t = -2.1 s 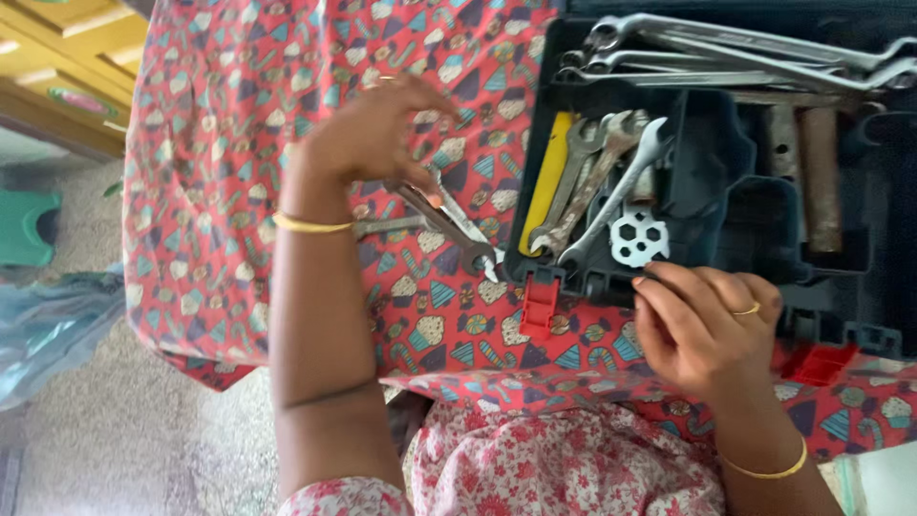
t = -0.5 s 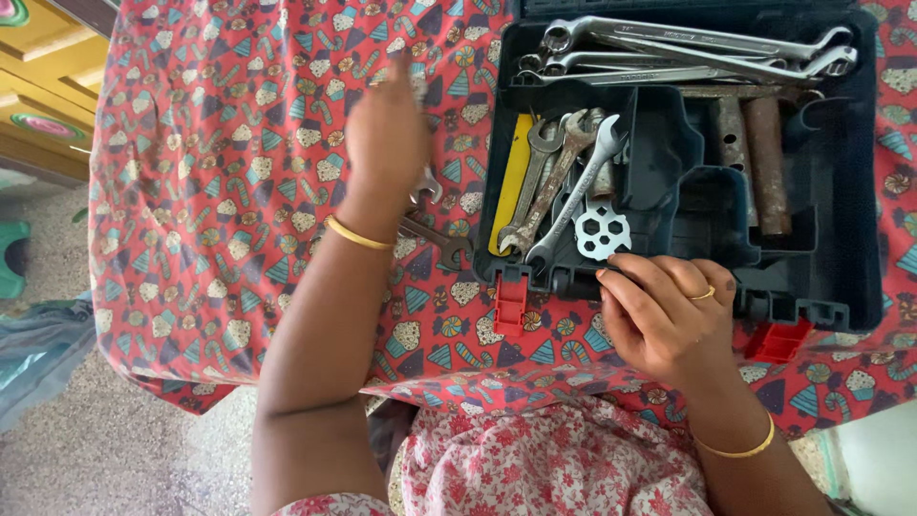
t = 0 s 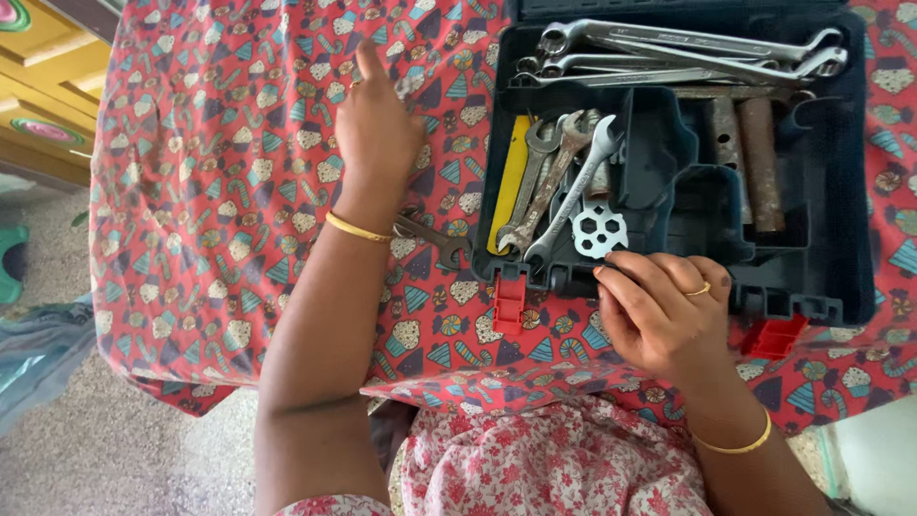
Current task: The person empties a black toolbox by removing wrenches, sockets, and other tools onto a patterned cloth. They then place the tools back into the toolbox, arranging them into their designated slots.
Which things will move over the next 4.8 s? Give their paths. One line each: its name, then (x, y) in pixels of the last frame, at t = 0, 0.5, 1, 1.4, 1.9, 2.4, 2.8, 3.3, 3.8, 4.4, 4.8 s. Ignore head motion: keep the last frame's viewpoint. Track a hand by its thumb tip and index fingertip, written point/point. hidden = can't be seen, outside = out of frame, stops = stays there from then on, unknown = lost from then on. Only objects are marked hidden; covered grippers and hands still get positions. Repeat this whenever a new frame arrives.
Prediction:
shiny open-end wrench: (410, 111) (393, 70) (552, 181) stops
dark rusty open-end wrench: (417, 229) (417, 229) (417, 229) (417, 229) (441, 187) (470, 85) (514, 143) (526, 168) stops
dull grey open-end wrench: (357, 235) (357, 235) (357, 235) (357, 235) (357, 235) (357, 235) (357, 235) (357, 235) (367, 172) (385, 110) (485, 125)
left hand: (403, 119)/(358, 41) (386, 46)/outside (566, 155)/(564, 81) (408, 211)/(403, 156) (444, 210)/(432, 174) (505, 108)/(489, 61) (534, 152)/(509, 68) (409, 180)/(400, 145) (389, 127)/(380, 90) (386, 125)/(385, 95) (464, 89)/(446, 24)
right hand: (602, 281)/(600, 270) (606, 287)/(604, 273) (612, 284)/(612, 274) (614, 284)/(615, 271) (610, 285)/(609, 271) (605, 280)/(605, 272) (605, 283)/(602, 273) (613, 281)/(612, 266) (610, 281)/(609, 267) (617, 292)/(613, 286) (630, 301)/(630, 293)

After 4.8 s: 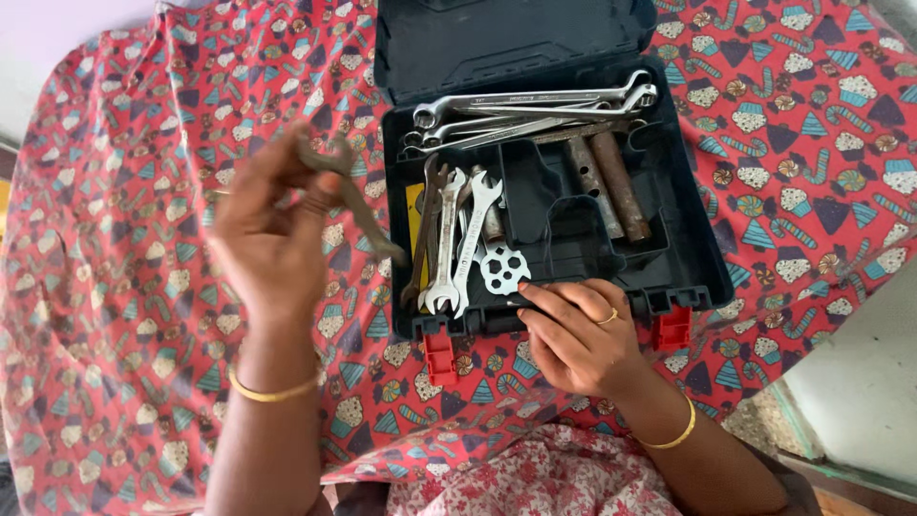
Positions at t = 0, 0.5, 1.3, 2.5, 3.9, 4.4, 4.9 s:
dull grey open-end wrench: (355, 204) (453, 224) hidden (435, 229) hidden hidden hidden
bunch of long ring spanners: (530, 115) (530, 115) (550, 105) hidden (329, 189) stops
black plastic toolbox: (547, 205) (547, 205) (547, 205) (547, 205) (527, 216) (551, 247) (538, 242)
left hand: (338, 177)/(308, 132) (477, 155)/(482, 124) (539, 143)/(550, 103) unknown
right hand: (531, 319)/(527, 313) (557, 306)/(552, 298) (627, 262)/(665, 250) (621, 250)/(626, 237) (735, 183)/(753, 158) (677, 66)/(660, 69) (623, 97)/(641, 107)

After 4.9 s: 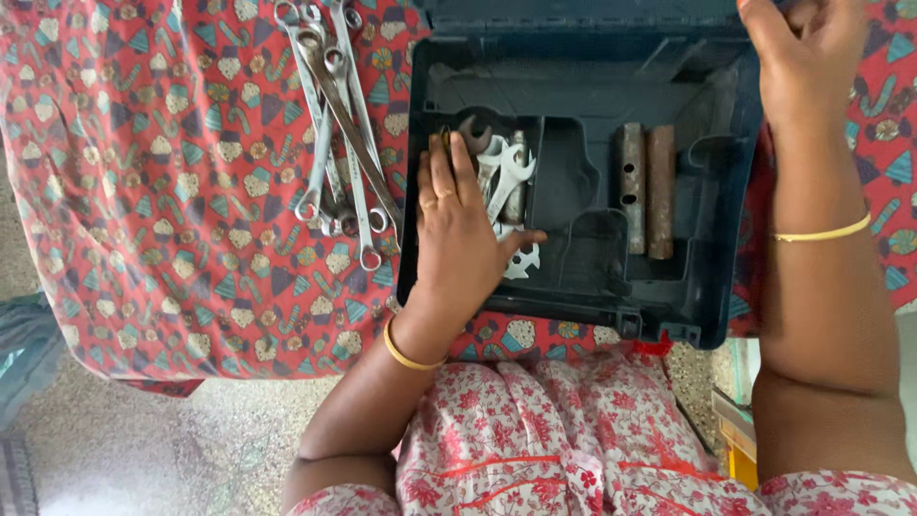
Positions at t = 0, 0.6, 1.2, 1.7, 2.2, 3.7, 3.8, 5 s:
bunch of open-end wrenches: (490, 179) (469, 172) (441, 153) (415, 177) (285, 111) (297, 126) stops
silver tube socket: hidden (517, 156) (517, 156) (517, 156) (517, 156) (849, 119) (902, 133) hidden
flat multi-hole wrenches: (521, 258) (521, 258) (521, 258) (521, 258) (521, 258) (546, 207) (538, 203) outside
black plastic toolbox: (576, 186) (572, 167) (609, 154) stops
left hand: (543, 238)/(449, 139) (472, 201)/(441, 147) (459, 180)/(437, 168) (424, 181)/(401, 157) (272, 98)/(263, 88) (525, 201)/(544, 195) (524, 202)/(538, 196) (329, 37)/(318, 21)
right hand: (751, 3)/(769, 25) (795, 10)/(803, 0) outside (626, 217)/(619, 168) (567, 237)/(556, 192) (898, 108)/(858, 81) outside/(894, 106) unknown

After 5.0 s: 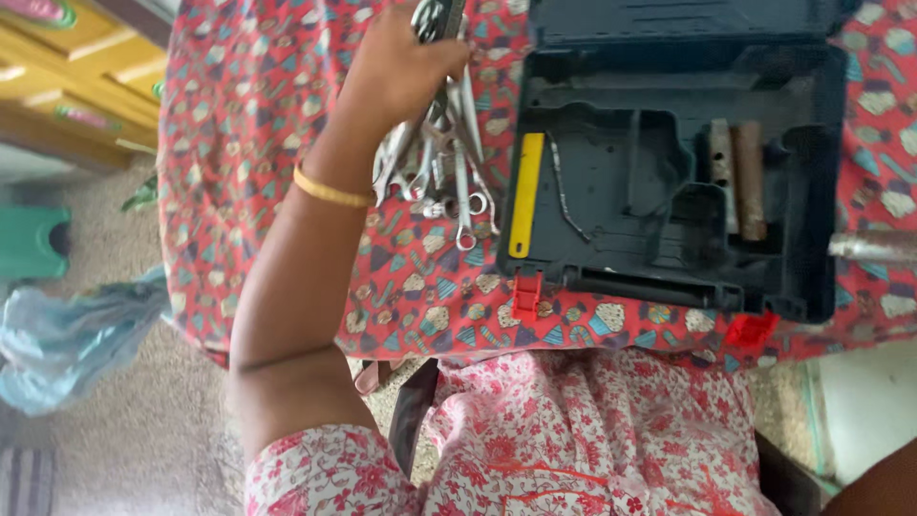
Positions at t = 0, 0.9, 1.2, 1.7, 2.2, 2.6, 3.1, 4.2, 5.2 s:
silver tube socket: hidden (490, 86) (436, 97) (408, 122) (383, 143) stops
dark steel tube socket: hidden (320, 253) (332, 197) (440, 95) stops
flat multi-hole wrenches: (434, 26) (360, 127) stops
flat yellow blade: (526, 195) (526, 195) (526, 195) (526, 195) (526, 195) (521, 187) (527, 191) (415, 125) (394, 122)
pair of rusty tube sockets: (738, 178) (738, 178) (738, 178) (738, 178) (738, 178) (738, 178) (733, 161) (746, 166) (767, 180)
left hand: (459, 60)/(451, 54) (315, 263)/(296, 229) (335, 206)/(323, 194) (421, 131)/(406, 102) (554, 186)/(555, 182) (552, 192)/(548, 191) (544, 166)/(542, 165) (398, 123)/(378, 90) (378, 105)/(361, 74)

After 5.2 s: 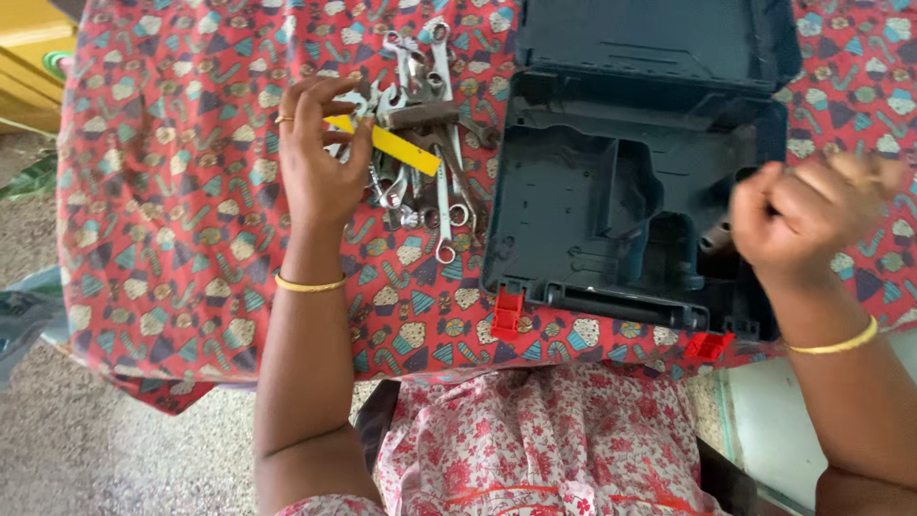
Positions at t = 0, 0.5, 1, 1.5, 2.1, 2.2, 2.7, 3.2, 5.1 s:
pair of rusty tube sockets: (738, 229) (616, 263) (260, 126) (285, 130) (271, 153) stops
long silver ring spanner: (443, 198) (443, 198) (443, 198) (443, 198) (443, 198) (433, 200) (414, 182) (626, 116) (647, 150)
black plastic toolbox: (638, 205) (638, 205) (638, 205) (638, 205) (636, 207) (634, 213) (603, 224) (621, 213) (636, 219)
left hand: (366, 119)/(352, 83) (659, 341)/(651, 228) (304, 140)/(252, 120) (273, 145)/(253, 111) (439, 241)/(414, 214) (453, 248)/(421, 221) (402, 193)/(395, 173) (576, 112)/(621, 76) unknown
right hand: (774, 176)/(788, 218) (633, 202)/(663, 220) (690, 92)/(704, 62) (764, 119)/(775, 102) (786, 61)/(766, 63) (776, 59)/(754, 55) (731, 80)/(716, 89) (794, 57)/(742, 53) (741, 110)/(738, 63)

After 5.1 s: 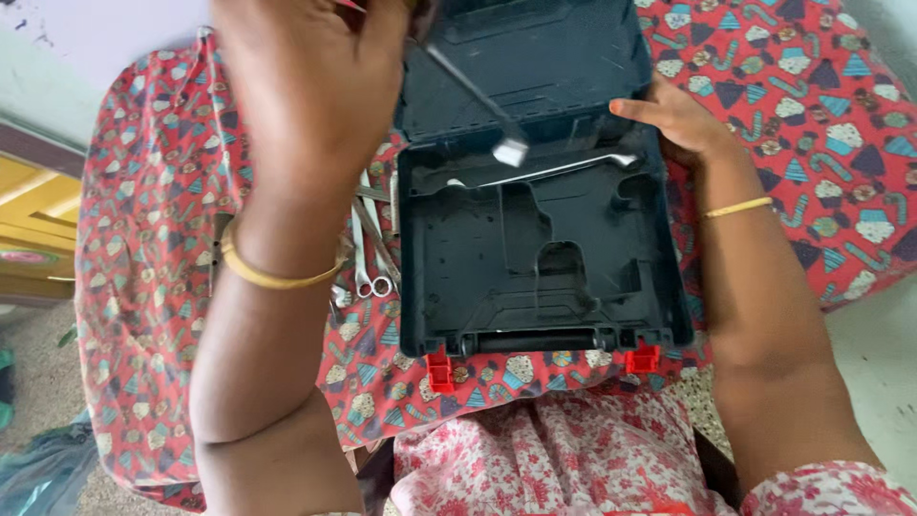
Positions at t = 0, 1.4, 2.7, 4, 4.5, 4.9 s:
dark steel tube socket: (330, 196) (330, 196) (330, 196) (330, 196) (406, 219) (394, 178)
long silver ring spanner: hidden (370, 198) (420, 120) (546, 149) stops
right hand: (613, 110)/(608, 66) (625, 146)/(621, 76) (624, 83)/(631, 54) (623, 149)/(626, 131) (642, 139)/(636, 142) (646, 135)/(638, 139)

